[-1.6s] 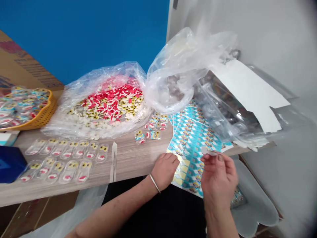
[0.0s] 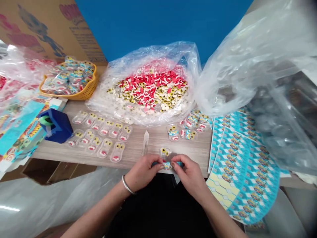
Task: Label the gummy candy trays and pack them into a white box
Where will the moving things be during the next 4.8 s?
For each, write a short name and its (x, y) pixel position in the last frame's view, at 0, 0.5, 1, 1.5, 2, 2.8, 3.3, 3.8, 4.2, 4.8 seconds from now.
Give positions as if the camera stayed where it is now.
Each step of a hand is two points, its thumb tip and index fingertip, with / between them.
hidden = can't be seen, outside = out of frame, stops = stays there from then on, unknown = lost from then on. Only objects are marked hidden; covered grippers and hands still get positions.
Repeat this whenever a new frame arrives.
blue and yellow sticker sheet: (242, 175) (242, 175) (242, 175) (242, 175) (242, 175) (242, 175) (242, 175) (251, 179) stops
clear gummy candy tray: (165, 157) (165, 157) (154, 171) (163, 173) (176, 163) (185, 166) (177, 135) (175, 131) stops
blue printed sticker label: (167, 165) (164, 156) (151, 170) (163, 168) (174, 161) (183, 165) (177, 134) (176, 131) stops
left hand: (164, 165)/(164, 169) (161, 153)/(159, 151) (151, 180)/(149, 181) (165, 175)/(164, 172) (182, 167)/(174, 161) (192, 165)/(188, 162) (186, 137)/(180, 129) (231, 199)/(222, 184) (231, 186)/(224, 178) (226, 186)/(220, 175)
right hand: (175, 163)/(172, 161) (172, 155)/(170, 149) (160, 169)/(156, 163) (173, 174)/(173, 177) (180, 163)/(179, 164) (193, 166)/(189, 168) (200, 149)/(196, 145) (245, 164)/(240, 159) (229, 178)/(225, 174) (239, 174)/(233, 176)

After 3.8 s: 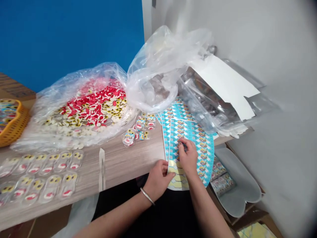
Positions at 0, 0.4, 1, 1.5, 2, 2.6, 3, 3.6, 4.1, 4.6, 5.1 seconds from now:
blue and yellow sticker sheet: (191, 152) (187, 152) (185, 153) (183, 155) (182, 155) (175, 153) stops
clear gummy candy tray: (68, 186) (68, 186) (68, 186) (68, 186) (68, 186) (65, 192) (111, 176) (116, 168) (119, 169) (107, 194) (110, 180)
blue printed sticker label: hidden hidden (173, 158) (174, 153) (113, 175) outside (96, 171) (117, 171) (119, 168) (103, 196) (108, 179)
left hand: (176, 176)/(171, 167) (173, 165)/(170, 161) (170, 168)/(167, 160) (160, 166)/(162, 156) (156, 162)/(164, 163) outside (77, 184)/(84, 190) (108, 170)/(109, 166) (114, 165)/(109, 162) (97, 199)/(103, 199) (96, 179)/(102, 179)
right hand: (182, 143)/(179, 141) (172, 160)/(169, 158) (175, 153)/(174, 157) (175, 151)/(174, 153) unknown

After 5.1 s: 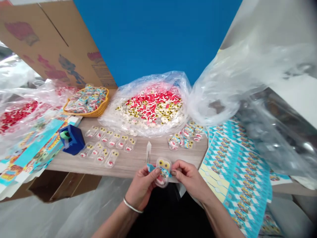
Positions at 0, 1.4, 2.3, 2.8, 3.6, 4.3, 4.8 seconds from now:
blue and yellow sticker sheet: (237, 182) (237, 182) (240, 183) (243, 183) (235, 182) (229, 171) (229, 171)
clear gummy candy tray: (162, 173) (184, 158) (197, 157) stops
clear gummy candy tray: (112, 159) (112, 159) (112, 159) (112, 159) (112, 159) (134, 152) (138, 163)
blue printed sticker label: (161, 171) (183, 158) (198, 157) stops
blue printed sticker label: hidden hidden hidden hidden (249, 175) (108, 148) (130, 154)
left hand: (161, 169)/(160, 170) (185, 157)/(184, 156) (216, 174)/(213, 166) (221, 180)/(220, 175) (221, 182)/(227, 185) (108, 158)/(107, 160) (120, 159)/(122, 164)
right hand: (171, 171)/(172, 175) (189, 158)/(185, 161) (228, 173)/(226, 168) (221, 176)/(215, 171) (260, 176)/(253, 176) (130, 155)/(133, 143) (139, 164)/(139, 153)

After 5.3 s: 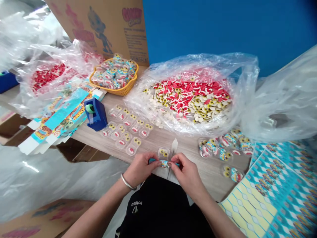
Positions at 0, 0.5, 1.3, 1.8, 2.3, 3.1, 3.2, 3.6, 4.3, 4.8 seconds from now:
blue and yellow sticker sheet: (272, 198) (272, 198) (272, 198) (272, 198) (272, 198) (272, 198) (272, 198) (272, 198) (303, 237) outside
clear gummy candy tray: (163, 159) (163, 159) (160, 174) (200, 178) (215, 178) (221, 175) (224, 170) (228, 164) (233, 155) (233, 155)
blue printed sticker label: (164, 163) (161, 157) (161, 172) (193, 172) (208, 174) (218, 174) (221, 171) (226, 165) (233, 155) (233, 155)
left hand: (162, 161)/(157, 162) (160, 156)/(154, 155) (161, 175)/(160, 175) (207, 181)/(196, 176) (215, 177)/(206, 174) (226, 178)/(219, 169) (231, 173)/(225, 163) (252, 185)/(252, 181) (263, 209)/(257, 200) (271, 216)/(266, 211)
right hand: (171, 162)/(171, 163) (170, 157)/(166, 150) (173, 176)/(173, 178) (205, 177)/(199, 178) (222, 183)/(214, 184) (227, 179)/(218, 183) (234, 182)/(225, 184) (270, 213)/(275, 205) (281, 213)/(277, 203) (274, 215)/(267, 206)

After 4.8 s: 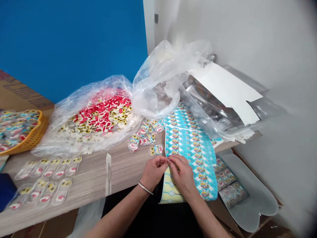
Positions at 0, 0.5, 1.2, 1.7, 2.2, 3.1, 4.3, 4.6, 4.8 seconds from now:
blue and yellow sticker sheet: (189, 163) (181, 171) (170, 159) stops
clear gummy candy tray: (62, 192) (62, 192) (62, 192) (59, 201) (77, 189) (88, 193) (102, 187) (109, 167) (113, 166)
blue printed sticker label: hidden (176, 154) (100, 167) outside (71, 195) (82, 194) (95, 185) (103, 169) (108, 168)
left hand: (171, 164)/(170, 163) (164, 164)/(163, 161) (97, 178)/(104, 180) outside (70, 195)/(73, 198) (82, 195)/(73, 204) (100, 182)/(109, 181) (109, 167)/(110, 169) (109, 166)/(114, 168)
right hand: (171, 162)/(168, 160) (181, 152)/(180, 154) (111, 190)/(100, 189) (61, 210)/(54, 199) (93, 177)/(92, 170) (96, 188)/(95, 185) (98, 189)/(111, 179) (116, 163)/(119, 164) (116, 166)/(120, 168)

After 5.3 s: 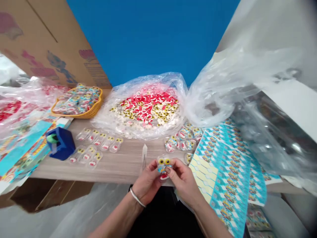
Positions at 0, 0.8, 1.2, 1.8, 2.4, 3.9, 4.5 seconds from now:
blue and yellow sticker sheet: (219, 181) (230, 186) (239, 196) (259, 202) (257, 199) (247, 201) (251, 204)
clear gummy candy tray: (163, 168) (189, 144) stops
blue printed sticker label: (163, 169) (183, 150) (190, 143) stops
left hand: (166, 169)/(164, 165) (193, 149)/(191, 143) unknown
right hand: (166, 168)/(165, 169) (216, 171)/(216, 163) (224, 181)/(223, 173) (218, 172)/(212, 170) (218, 171)/(212, 169) (231, 167)/(226, 169) (218, 176)/(212, 172)

